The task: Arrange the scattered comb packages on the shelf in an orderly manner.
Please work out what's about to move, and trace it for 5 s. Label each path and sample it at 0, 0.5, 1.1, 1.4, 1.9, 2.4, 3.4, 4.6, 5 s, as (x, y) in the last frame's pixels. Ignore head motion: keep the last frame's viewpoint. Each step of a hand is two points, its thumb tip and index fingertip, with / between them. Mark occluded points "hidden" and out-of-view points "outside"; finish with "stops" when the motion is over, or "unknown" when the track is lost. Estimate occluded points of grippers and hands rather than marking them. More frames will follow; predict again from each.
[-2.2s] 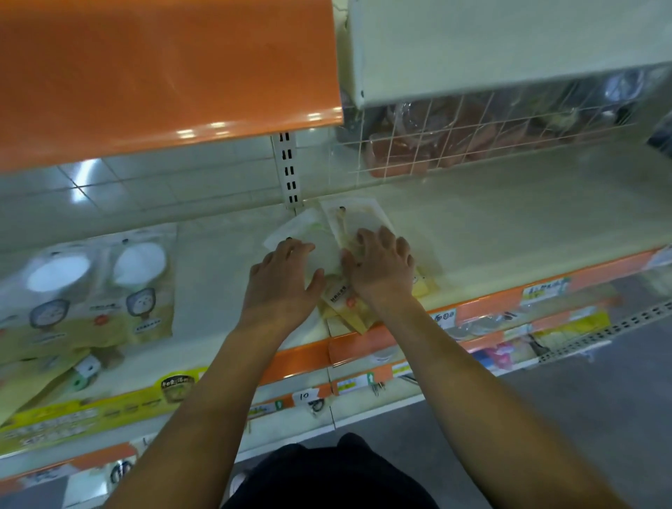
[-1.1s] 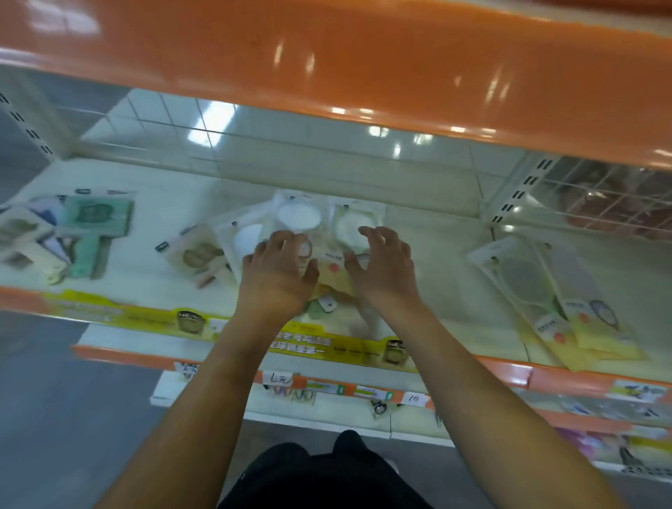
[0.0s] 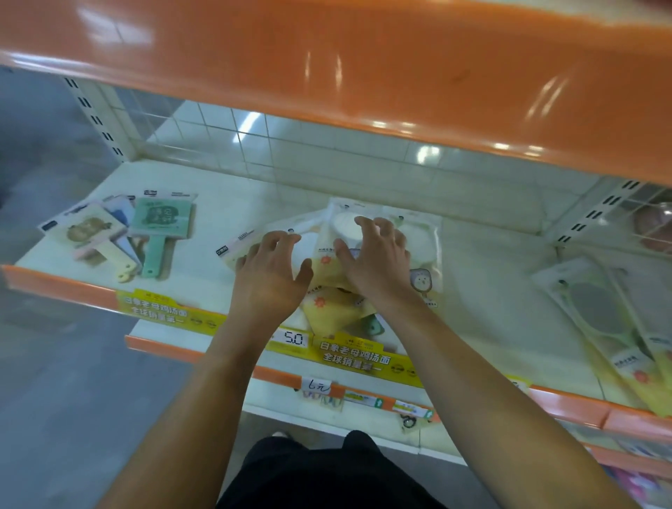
green round mirror in yellow pouch: (418, 257) (418, 257) (409, 249) (408, 248) (410, 250) (427, 257) (596, 299) (599, 323) (599, 323)
left hand: (305, 262)/(295, 240) (328, 244)/(323, 221) (347, 250)/(343, 229) (343, 251)/(339, 229) (347, 247)/(346, 225) (368, 258)/(371, 237) (553, 323)/(547, 294) (505, 312)/(486, 284) (407, 297)/(389, 271)
right hand: (340, 239)/(360, 217) (370, 235)/(394, 222) (379, 246)/(405, 233) (386, 251)/(401, 231) (398, 262)/(403, 247) (413, 275)/(423, 250) (586, 322)/(595, 295) (520, 291)/(532, 267) (426, 273)/(438, 245)

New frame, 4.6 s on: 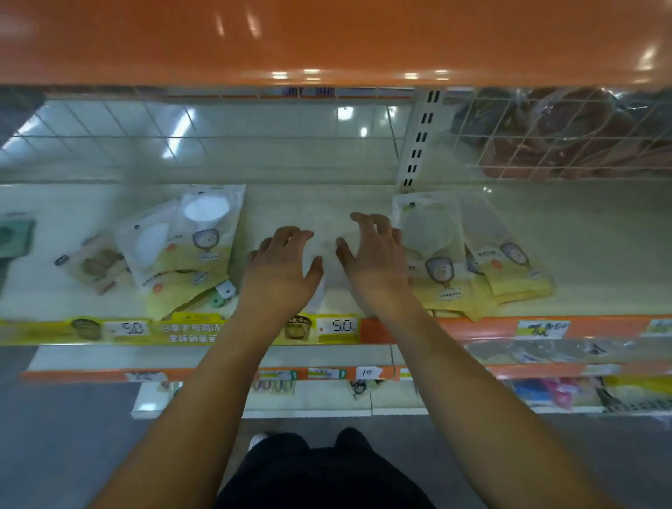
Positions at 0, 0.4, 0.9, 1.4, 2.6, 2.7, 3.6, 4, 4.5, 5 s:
white round mirror in yellow pouch: (202, 231) (202, 231) (202, 231) (195, 223) (220, 208) (229, 209) (421, 240) (427, 229) (406, 236) (386, 239)
left hand: (317, 258)/(307, 237) (216, 264)/(209, 244) (132, 254)/(130, 232) (116, 249)/(113, 229) (140, 241)/(144, 219) (157, 244)/(161, 220) (366, 278)/(365, 252) (378, 271)/(370, 245) (360, 250)/(351, 228) (342, 261)/(328, 238)
right hand: (340, 237)/(354, 213) (247, 239)/(261, 210) (171, 232)/(195, 208) (155, 223)/(182, 198) (199, 221)/(207, 211) (205, 222)/(219, 211) (404, 257)/(410, 242) (411, 250)/(415, 234) (385, 259)/(393, 240) (361, 244)/(367, 226)

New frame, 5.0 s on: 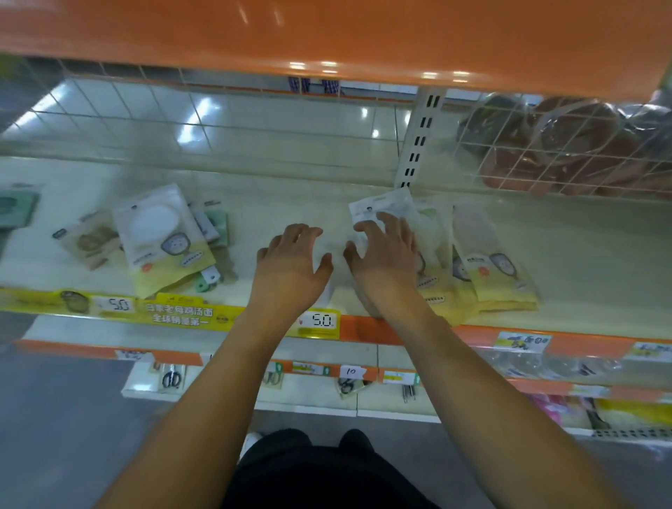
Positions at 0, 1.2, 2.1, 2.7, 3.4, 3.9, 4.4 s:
cream round mirror in yellow pouch: (163, 239) (153, 234) (164, 226) (210, 214) (407, 231) (469, 245) (480, 260)
left hand: (326, 256)/(316, 233) (85, 256)/(84, 234) (95, 246)/(99, 232) (143, 231)/(148, 211) (367, 258)/(369, 232) (431, 269)/(431, 245) (430, 259)/(428, 238)
right hand: (349, 242)/(357, 225) (116, 248)/(140, 218) (138, 249)/(141, 225) (176, 232)/(181, 215) (388, 251)/(395, 236) (462, 262)/(470, 246) (460, 258)/(482, 253)

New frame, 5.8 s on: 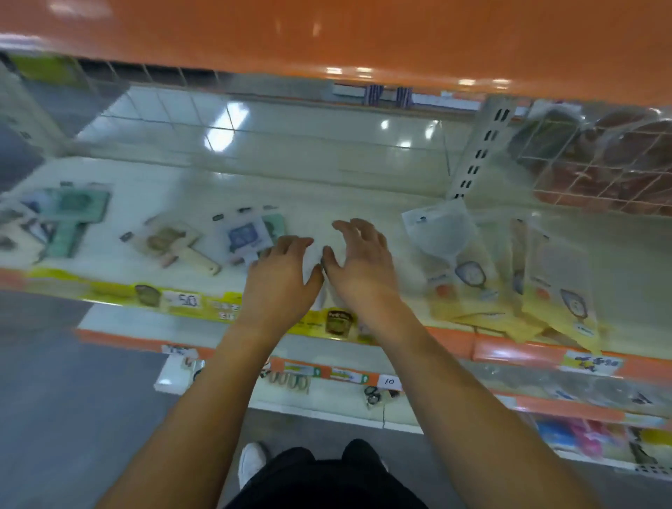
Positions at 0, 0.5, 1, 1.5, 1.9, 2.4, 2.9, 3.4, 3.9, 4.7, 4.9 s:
blue square hand mirror: (244, 237) (244, 237) (243, 235) (223, 226) (150, 216) (62, 208) (57, 201) (74, 199) (99, 187) stops
left hand: (320, 266)/(307, 247) (183, 264)/(176, 242) (180, 258)/(177, 237) (171, 245)/(165, 229) (91, 244)/(82, 226) outside outside outside (3, 214)/(8, 203) (151, 220)/(155, 203) (188, 230)/(190, 213)
right hand: (328, 248)/(337, 222) (193, 253)/(211, 231) (214, 247)/(233, 225) (193, 238)/(211, 218) (113, 233)/(132, 210) outside/(30, 198) outside/(20, 192) (8, 204)/(39, 191) (39, 189)/(67, 178) (191, 209)/(214, 195) (220, 222)/(242, 205)

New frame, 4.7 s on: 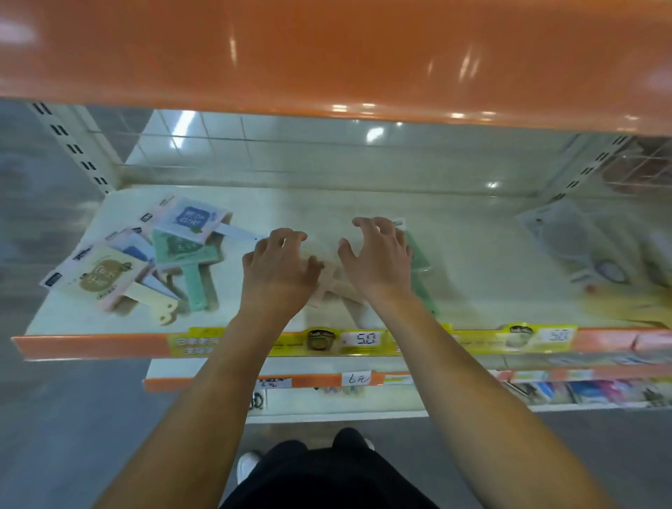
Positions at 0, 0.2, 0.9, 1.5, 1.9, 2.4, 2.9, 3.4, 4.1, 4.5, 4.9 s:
green square hand mirror: (414, 257) (414, 257) (393, 249) (356, 238) (256, 255) (170, 260) (139, 268) (173, 272) stops
left hand: (310, 257)/(301, 236) (349, 262)/(338, 242) (371, 279)/(353, 264) (329, 280)/(313, 259) (224, 307)/(202, 288) (115, 314)/(100, 298) (81, 323)/(60, 310) (118, 311)/(102, 300) (232, 266)/(214, 254) (266, 257)/(256, 237) (309, 293)/(304, 270)
right hand: (343, 239)/(355, 220) (376, 249)/(386, 228) (383, 270)/(394, 248) (353, 263)/(361, 238) (250, 285)/(259, 256) (151, 290)/(165, 258) (124, 299)/(131, 270) (164, 306)/(170, 275) (254, 261)/(261, 235) (291, 256)/(300, 233) (336, 295)/(353, 272)

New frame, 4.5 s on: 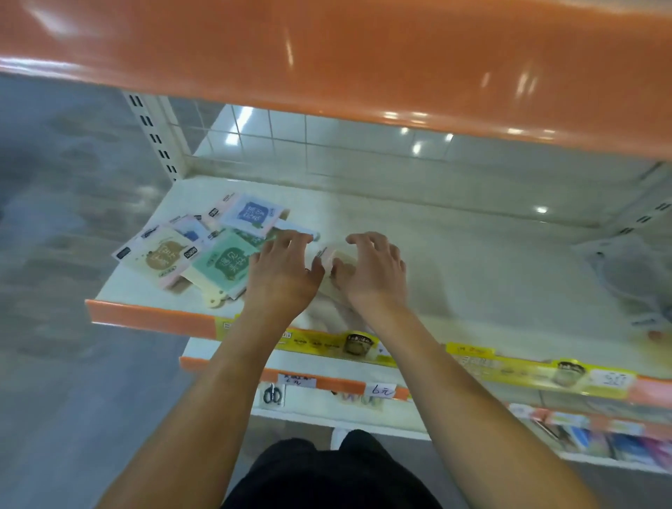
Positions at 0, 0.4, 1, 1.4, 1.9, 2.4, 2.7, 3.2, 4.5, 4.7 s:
cream square hand mirror: (338, 268) (338, 268) (346, 277) (349, 277) (307, 265) (253, 256) (216, 221) (181, 207) (195, 212) (195, 212)
left hand: (316, 257)/(307, 237) (353, 297)/(350, 274) (329, 283)/(323, 261) (329, 282)/(320, 261) (274, 302)/(259, 280) (219, 297)/(204, 275) (174, 261)/(167, 242) (133, 254)/(127, 237) (225, 267)/(226, 239) (271, 281)/(271, 251)
right hand: (339, 259)/(349, 238) (379, 303)/(398, 283) (349, 303)/(358, 264) (345, 306)/(358, 267) (303, 292)/(315, 257) (243, 281)/(265, 245) (204, 243)/(230, 216) (166, 225)/(197, 206) (249, 260)/(268, 240) (291, 277)/(310, 255)

